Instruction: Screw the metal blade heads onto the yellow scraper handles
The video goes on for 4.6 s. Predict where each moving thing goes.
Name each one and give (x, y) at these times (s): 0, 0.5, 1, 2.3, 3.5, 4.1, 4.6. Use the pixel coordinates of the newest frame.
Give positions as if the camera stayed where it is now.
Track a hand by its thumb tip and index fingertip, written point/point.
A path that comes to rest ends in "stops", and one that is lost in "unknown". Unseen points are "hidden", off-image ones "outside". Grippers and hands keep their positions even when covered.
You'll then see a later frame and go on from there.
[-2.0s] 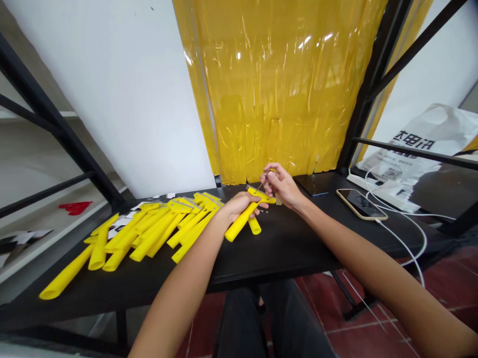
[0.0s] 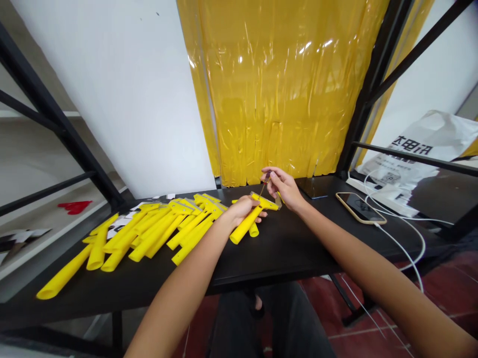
small screwdriver: (265, 182) (266, 184) (264, 185) (266, 184) (265, 184) (266, 182) (285, 163)
yellow scraper handle: (246, 224) (248, 224) (247, 224) (247, 223) (247, 222) (246, 223) (244, 191)
left hand: (261, 202)/(263, 201) (262, 203)/(263, 201) (262, 203)/(264, 202) (263, 202)/(264, 201) (263, 202)/(264, 200) (263, 203)/(267, 204) (256, 189)/(259, 182)
right hand: (270, 174)/(263, 172) (271, 173)/(264, 171) (267, 176)/(262, 174) (268, 174)/(265, 170) (265, 177)/(262, 171) (270, 172)/(264, 170) (286, 163)/(280, 163)

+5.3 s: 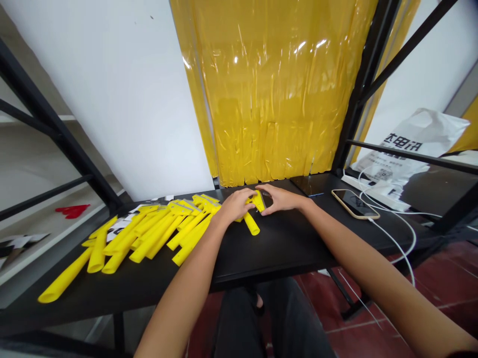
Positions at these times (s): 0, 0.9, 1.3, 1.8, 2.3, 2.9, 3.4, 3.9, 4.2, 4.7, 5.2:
yellow scraper handle: (247, 202) (246, 201) (247, 202) (246, 203) (238, 204) (262, 189) (295, 196) stops
yellow scraper handle: (251, 223) (251, 223) (251, 223) (251, 223) (251, 223) (251, 223) (243, 222) (241, 210) (253, 191) (274, 175) (285, 179)
metal scraper blade: (264, 201) (274, 193) (274, 195) stops
yellow plastic clamp plate: (258, 201) (256, 200) (257, 202) (280, 191) stops
left hand: (255, 207)/(260, 197) (251, 204)/(256, 199) (252, 206)/(257, 192) (249, 207)/(255, 195) (240, 207)/(245, 194) (247, 179)/(232, 162) (239, 207)/(233, 206) (242, 200)/(235, 191) (245, 184)/(242, 176) (240, 183)/(238, 175) (235, 184)/(236, 185)
right hand: (264, 216)/(254, 188) (274, 205)/(270, 183) (261, 215)/(251, 186) (280, 201)/(275, 182) (281, 198)/(279, 190) (257, 191)/(255, 191) (288, 196)/(293, 193) (254, 194)/(253, 198) (251, 196)/(250, 195) (278, 183)/(278, 175) (286, 184)/(290, 183)

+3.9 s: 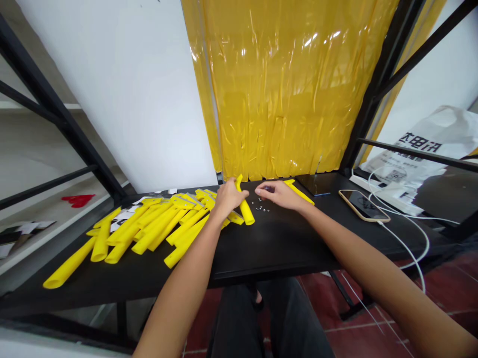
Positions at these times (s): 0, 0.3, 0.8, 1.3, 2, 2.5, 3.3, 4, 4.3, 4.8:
small screwdriver: hidden hidden hidden hidden hidden (297, 163) (265, 181) (262, 185) (258, 186) (265, 186)
yellow scraper handle: (245, 206) (259, 187) (281, 171) (292, 177) (302, 190) (305, 194) stops
yellow scraper handle: (187, 242) (187, 242) (187, 242) (187, 242) (204, 225) (261, 208) (240, 203) (235, 207) stops
metal scraper blade: hidden hidden hidden hidden (221, 208) (258, 174) (248, 188) (247, 190) (246, 190) (254, 195)
yellow plastic clamp plate: hidden hidden hidden hidden (219, 213) (257, 179) (247, 192) (246, 194) (245, 194) (253, 199)
left hand: (246, 196)/(239, 187) (250, 180)/(247, 172) (245, 178)/(242, 170) (239, 179)/(240, 180) (222, 224)/(221, 216) (252, 184)/(254, 189) (252, 196)/(247, 202) (253, 199)/(246, 205) (251, 198)/(246, 203) (257, 203)/(250, 209)
right hand: (258, 190)/(257, 194) (256, 193)/(254, 191) (283, 180)/(284, 172) (291, 182)/(295, 181) (293, 185)/(300, 187) (298, 169)/(295, 170) (275, 173)/(268, 176) (270, 178)/(264, 181) (262, 186)/(254, 180) (272, 175)/(264, 181)

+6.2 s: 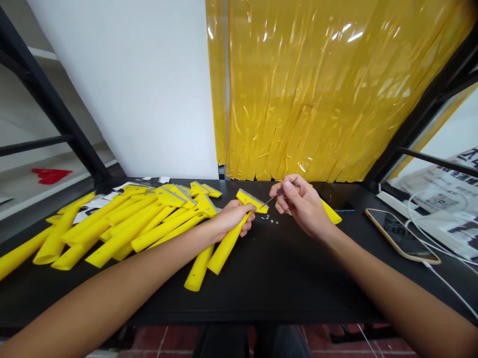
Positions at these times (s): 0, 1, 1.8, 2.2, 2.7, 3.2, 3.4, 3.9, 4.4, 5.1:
metal scraper blade: (254, 198) (254, 199) (256, 199) (262, 200) (262, 200) (261, 201) (261, 201) (262, 201) (266, 206) (268, 208)
yellow plastic clamp plate: (252, 203) (252, 204) (254, 204) (260, 206) (260, 205) (259, 205) (260, 205) (260, 207) (263, 212) (264, 213)
left hand: (259, 208)/(250, 216) (260, 208)/(254, 214) (257, 209)/(253, 212) (263, 210)/(260, 207) (263, 209)/(262, 207) (263, 210)/(261, 208) (263, 209)/(262, 208) (265, 210)/(264, 210) (268, 213)/(268, 216) (272, 219)/(269, 220)
right hand: (285, 184)/(282, 188) (278, 196)/(272, 196) (289, 181)/(282, 182) (289, 185)/(282, 184) (285, 187)/(279, 186) (280, 192)/(273, 189) (276, 196)/(268, 194) (276, 200)/(270, 197) (282, 196)/(272, 192) (281, 197)/(270, 193)

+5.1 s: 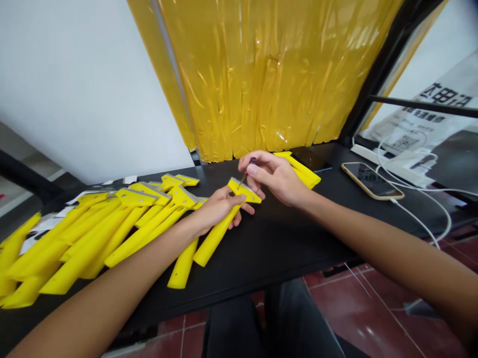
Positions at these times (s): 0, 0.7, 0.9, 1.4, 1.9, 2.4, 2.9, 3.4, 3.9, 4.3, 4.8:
small screwdriver: (247, 170) (252, 169) (254, 168) (255, 170) (254, 172) (253, 177) (249, 176) (252, 173) (271, 151) (279, 149) hidden
yellow scraper handle: (217, 232) (222, 229) (223, 229) (222, 228) (222, 227) (223, 229) (224, 226) (223, 228) (220, 228) (213, 216) (235, 194)
metal scraper blade: (246, 186) (252, 186) (254, 187) (254, 187) (254, 187) (257, 193) (258, 192) (257, 191) (257, 189) (251, 170) (250, 189)
yellow plastic clamp plate: (244, 192) (250, 192) (252, 192) (252, 192) (252, 192) (255, 199) (255, 199) (254, 196) (254, 194) (248, 178) (246, 192)
left hand: (252, 195)/(251, 197) (249, 193)/(251, 191) (252, 194)/(253, 189) (251, 194)/(250, 189) (250, 193)/(249, 191) (252, 196)/(252, 195) (254, 199)/(254, 196) (252, 197)/(253, 195) (254, 196)/(252, 194) (247, 185)/(252, 182) (236, 202)/(247, 192)
right hand: (251, 170)/(242, 169) (256, 162)/(246, 157) (261, 156)/(248, 156) (261, 157)/(247, 158) (257, 165)/(246, 162) (255, 162)/(246, 157) (255, 164)/(245, 162) (257, 160)/(249, 159) (284, 133)/(270, 134) (288, 136)/(274, 130) (255, 211)/(239, 175)

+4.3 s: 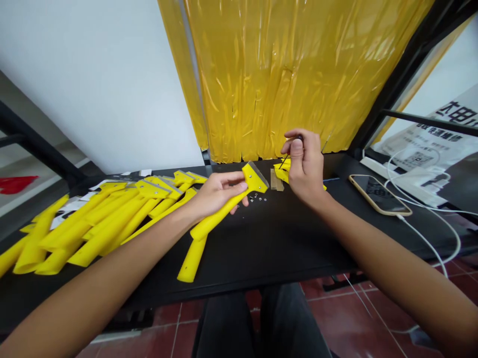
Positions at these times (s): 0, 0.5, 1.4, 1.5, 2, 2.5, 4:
yellow scraper handle: (220, 213) (241, 194) (240, 193) (239, 190) (238, 191) (236, 185) (309, 178)
yellow scraper handle: (193, 256) (193, 256) (193, 256) (193, 256) (193, 256) (193, 256) (195, 245)
metal scraper blade: (258, 173) (256, 191) (260, 190) (263, 187) (271, 179) stops
yellow plastic clamp plate: (255, 180) (251, 193) (253, 191) (252, 188) (252, 190) (280, 175) (282, 177)
left hand: (254, 186)/(258, 184) (241, 202)/(253, 194) (238, 199)/(251, 193) (236, 197)/(250, 190) (234, 199)/(251, 192) (233, 195)/(247, 183) (218, 209)/(218, 206)
right hand: (296, 144)/(283, 137) (259, 212)/(247, 177) (264, 212)/(250, 165) (268, 203)/(257, 158) (266, 198)/(258, 159) (277, 190)/(270, 160) (293, 173)/(303, 172)

